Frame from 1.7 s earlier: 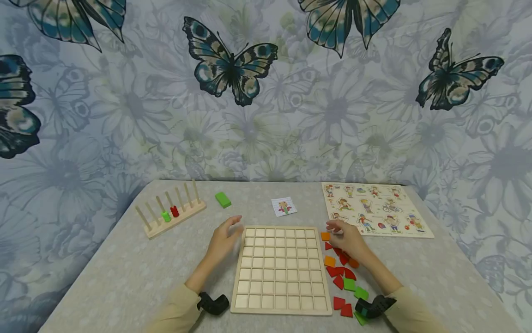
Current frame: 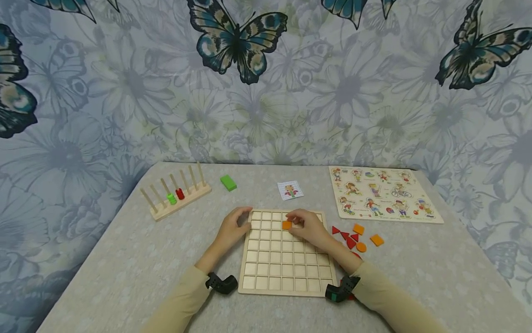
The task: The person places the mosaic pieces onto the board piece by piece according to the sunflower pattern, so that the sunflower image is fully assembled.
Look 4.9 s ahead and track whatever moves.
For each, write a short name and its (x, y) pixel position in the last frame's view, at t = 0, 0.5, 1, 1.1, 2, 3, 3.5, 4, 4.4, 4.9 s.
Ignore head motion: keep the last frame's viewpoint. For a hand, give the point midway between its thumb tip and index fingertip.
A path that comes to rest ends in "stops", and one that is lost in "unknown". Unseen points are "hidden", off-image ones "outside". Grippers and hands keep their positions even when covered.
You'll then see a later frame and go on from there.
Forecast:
red triangle tile: (336, 230) (336, 230) (335, 229) (335, 229) (334, 227) (298, 224) stops
right hand: (280, 222) (283, 220) (313, 220) (320, 222) (322, 225) (286, 221) (287, 221) (294, 217) (312, 217) (332, 229)

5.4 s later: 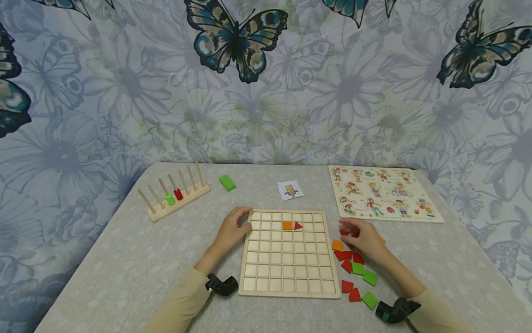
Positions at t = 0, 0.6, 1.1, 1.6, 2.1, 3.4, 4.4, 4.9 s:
red triangle tile: (344, 232) (301, 220) (277, 223) stops
orange square tile: (359, 229) (359, 229) (359, 229) (359, 229) (359, 229) (360, 228) (323, 226) (283, 231)
right hand: (332, 228) (292, 218) (266, 222) (267, 222) (276, 221) (350, 224) (314, 224) (272, 230)

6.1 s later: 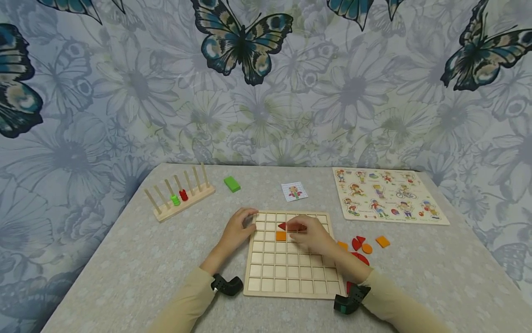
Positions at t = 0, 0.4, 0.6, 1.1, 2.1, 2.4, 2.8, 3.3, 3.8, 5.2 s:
orange round tile: (367, 248) (367, 248) (367, 248) (367, 248) (303, 235) (292, 236) stops
right hand: (281, 230) (321, 234) (340, 241) (354, 244) (290, 233) (280, 234) (279, 234) (302, 228) (332, 241) (332, 239)

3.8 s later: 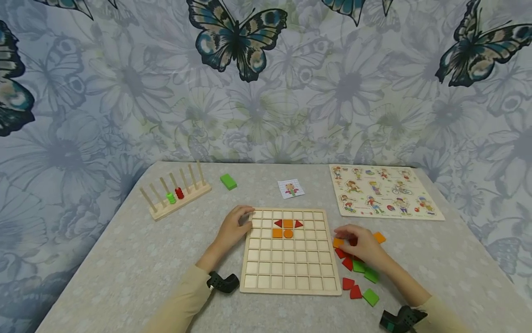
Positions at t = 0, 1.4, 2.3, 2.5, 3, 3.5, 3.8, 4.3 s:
orange square tile: (338, 242) (338, 238) (299, 234) stops
right hand: (328, 238) (328, 236) (290, 231) (290, 230) (312, 227) (342, 229) (362, 230) (365, 232)

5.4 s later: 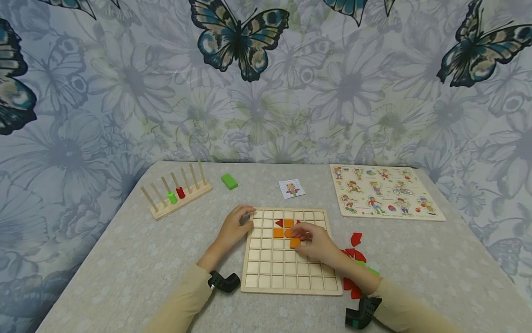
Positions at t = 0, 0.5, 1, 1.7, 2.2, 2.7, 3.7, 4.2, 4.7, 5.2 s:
red triangle tile: (358, 236) (358, 236) (358, 236) (359, 234) (366, 233) (358, 231) (301, 244) stops
right hand: (285, 239) (279, 240) (298, 233) (350, 228) (360, 228) (350, 228) (290, 243) (304, 239) (339, 245) (341, 246)

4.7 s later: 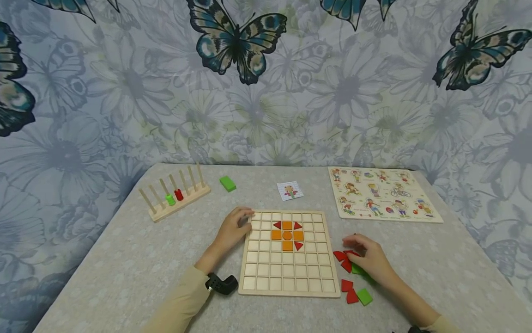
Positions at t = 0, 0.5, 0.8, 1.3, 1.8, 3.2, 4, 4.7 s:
red triangle tile: (349, 253) (349, 252) (337, 245) (289, 244) (277, 244) stops
right hand: (337, 247) (339, 248) (327, 242) (279, 241) (266, 243) (266, 244) (278, 238) (338, 249)

